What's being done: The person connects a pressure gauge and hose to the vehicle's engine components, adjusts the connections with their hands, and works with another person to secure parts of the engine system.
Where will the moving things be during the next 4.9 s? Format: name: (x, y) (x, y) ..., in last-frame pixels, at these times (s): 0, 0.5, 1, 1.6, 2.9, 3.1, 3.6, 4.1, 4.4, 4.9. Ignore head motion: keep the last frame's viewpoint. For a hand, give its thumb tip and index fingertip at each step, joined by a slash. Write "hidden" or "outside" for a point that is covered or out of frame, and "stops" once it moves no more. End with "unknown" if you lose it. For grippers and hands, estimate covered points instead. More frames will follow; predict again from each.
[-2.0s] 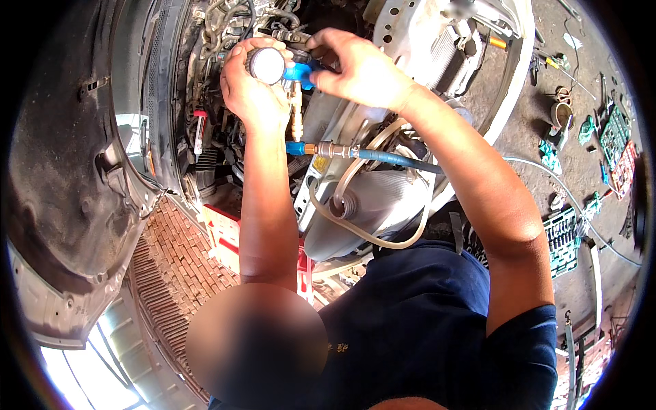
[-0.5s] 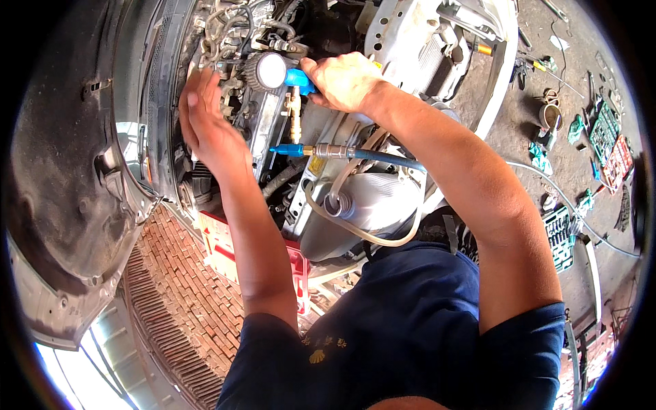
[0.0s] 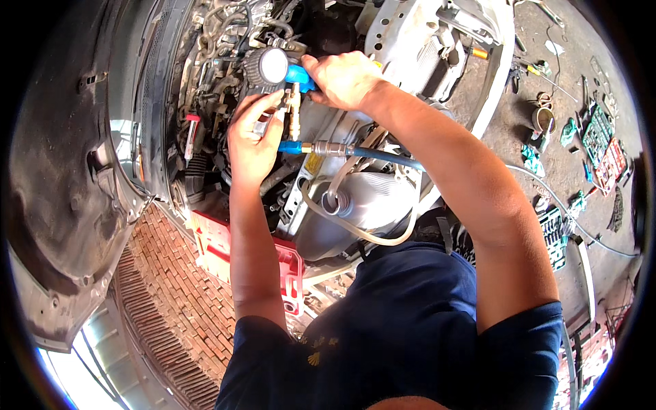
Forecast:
pressure gauge tool with blue body, brass valve and hose: (294, 76) (308, 75) (345, 56) (351, 50) (354, 52) (363, 48) (343, 74) (302, 94) (294, 97) (297, 97)
left hand: (278, 114)/(280, 94) (236, 168)/(238, 156) (329, 256)/(325, 247) (322, 223)/(302, 200) (323, 229)/(308, 207) (309, 232)/(302, 214) (277, 52)/(280, 52) (351, 55)/(358, 53) stops
right hand: (318, 95)/(315, 67) (322, 92)/(321, 62) (343, 78)/(351, 56) (346, 72)/(349, 52) (349, 77)/(344, 53) (357, 76)/(355, 51) (339, 95)/(345, 71) (326, 102)/(318, 73) (322, 107)/(313, 78) (324, 103)/(313, 75)

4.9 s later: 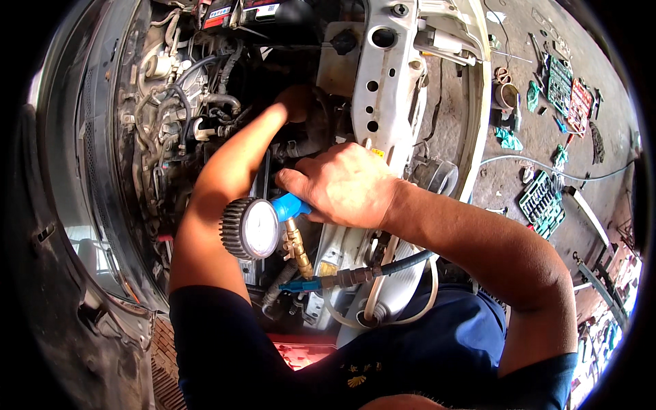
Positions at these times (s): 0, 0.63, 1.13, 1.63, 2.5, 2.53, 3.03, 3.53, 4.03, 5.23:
pressure gauge tool with blue body, brass valve and hose: (284, 209) (295, 217) (316, 228) (326, 203) (276, 181) (275, 183) (267, 191) (268, 209) (269, 217) (278, 215)
left hand: (311, 108)/(315, 102) (314, 115)/(316, 105) (327, 112)/(323, 106) (305, 70)/(298, 68) (242, 332)/(235, 316) (241, 333)/(234, 316) (166, 189)/(169, 171) (290, 119)/(284, 112) (281, 119)/(274, 109) (304, 115)/(309, 106)
right hand: (316, 205)/(293, 176) (317, 208)/(292, 175) (326, 206)/(296, 174) (333, 203)/(298, 166) (308, 196)/(296, 161) (307, 196)/(296, 162) (304, 196)/(291, 171) (304, 196)/(294, 178) stops

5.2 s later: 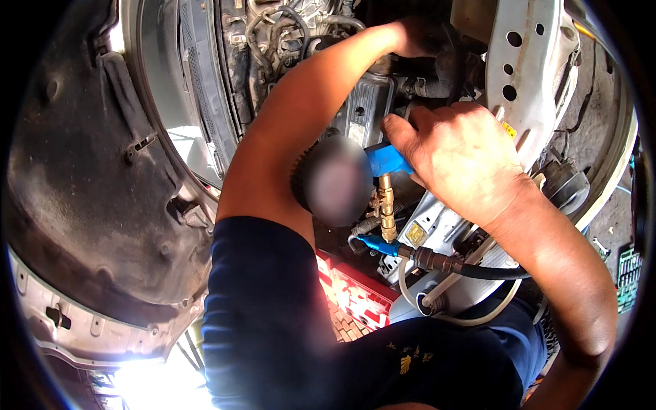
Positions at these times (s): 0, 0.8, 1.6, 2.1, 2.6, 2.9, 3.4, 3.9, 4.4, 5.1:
pressure gauge tool with blue body, brass valve and hose: (380, 162) (381, 163) (381, 166) (383, 165) (383, 159) (381, 142) (384, 125) (398, 113) (403, 109) (369, 119)
left hand: (440, 54)/(446, 45) (443, 58)/(452, 45) (447, 62)/(450, 51) (451, 53)/(457, 43) (419, 19)/(419, 12) (292, 155)/(299, 127) (351, 315)/(345, 294) (362, 313)/(349, 292) (359, 288)/(349, 267) (334, 185)/(295, 147)
right hand: (417, 149)/(409, 131) (418, 148)/(409, 132) (422, 146)/(411, 129) (419, 150)/(413, 130) (422, 160)/(406, 121) (418, 153)/(403, 112) (416, 145)/(410, 108) (417, 138)/(409, 92) (421, 143)/(416, 93) (407, 147)/(402, 104)

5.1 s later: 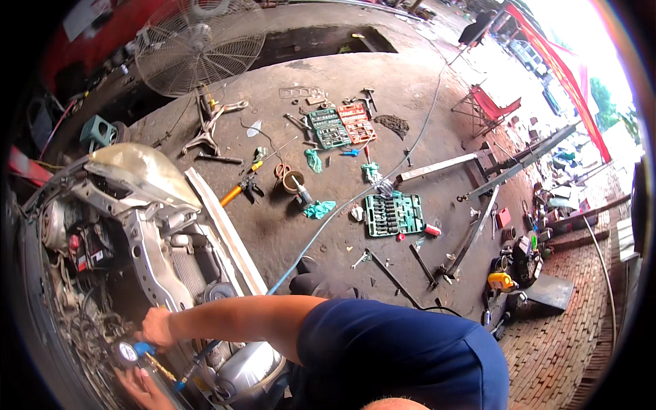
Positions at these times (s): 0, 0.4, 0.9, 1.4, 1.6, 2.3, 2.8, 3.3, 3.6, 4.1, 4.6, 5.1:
pressure gauge tool with blue body, brass valve and hose: (140, 350) (139, 348) (140, 346) (139, 345) (139, 346) (139, 346) (139, 346) (139, 346) (141, 346) (147, 331) (140, 346) (146, 338)
left hand: (139, 371)/(119, 368) (103, 328)/(111, 329) (102, 325)/(113, 325) (101, 322)/(114, 328) (100, 323)/(114, 330) (102, 322)/(112, 327) (101, 322)/(109, 322) (101, 322)/(109, 322) (104, 325)/(112, 326) (105, 309)/(122, 318) (100, 324)/(114, 329) (101, 315)/(119, 324)
right hand: (163, 352)/(147, 335) (162, 352)/(146, 333) (163, 350)/(148, 332) (163, 349)/(147, 332) (163, 349)/(147, 332) (163, 350)/(147, 332) (163, 349)/(148, 332) (163, 351)/(148, 332) (165, 353)/(150, 335) (167, 339)/(149, 322) (164, 349)/(148, 331) (165, 344)/(147, 325)

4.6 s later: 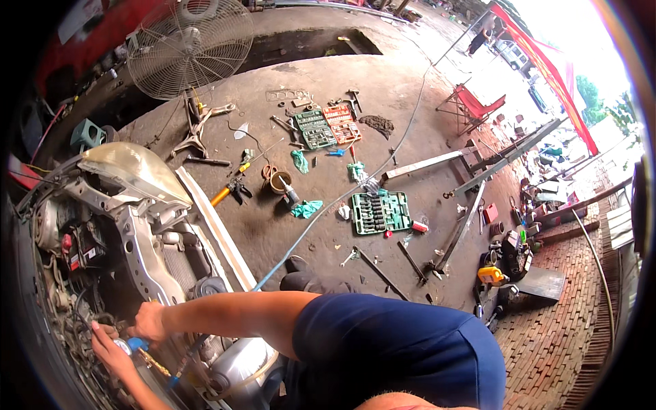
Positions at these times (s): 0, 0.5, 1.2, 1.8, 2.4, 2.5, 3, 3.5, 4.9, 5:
pressure gauge tool with blue body, brass valve and hose: (133, 345) (139, 336) (142, 339) (141, 338) (143, 345) (149, 334) (127, 342) hidden (133, 343) (134, 343)
left hand: (93, 323)/(107, 329) (94, 312)/(111, 322) (93, 312)/(110, 323) (91, 312)/(108, 322) (98, 322)/(109, 330) (100, 328)/(104, 332) outside/(196, 397) outside/(209, 375) (92, 319)/(103, 327) (91, 319)/(103, 326)

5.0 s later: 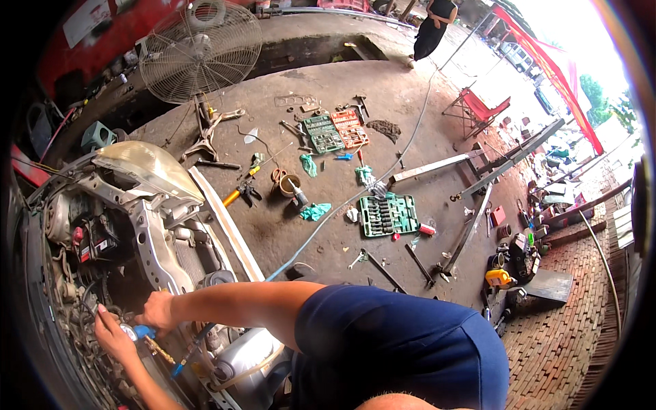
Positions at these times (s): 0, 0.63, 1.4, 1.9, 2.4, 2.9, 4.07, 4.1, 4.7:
left hand: (99, 306)/(111, 314) (100, 314)/(114, 324) (96, 312)/(107, 321) (93, 303)/(103, 309) (94, 301)/(104, 306) (103, 314)/(114, 312) stops
right hand: (163, 340)/(146, 320) (169, 332)/(146, 308) (176, 345)/(162, 342) (170, 338)/(156, 337) (171, 337)/(157, 337) (178, 329)/(164, 329) (170, 318)/(158, 311) (170, 319)/(157, 312) (173, 323)/(161, 318)

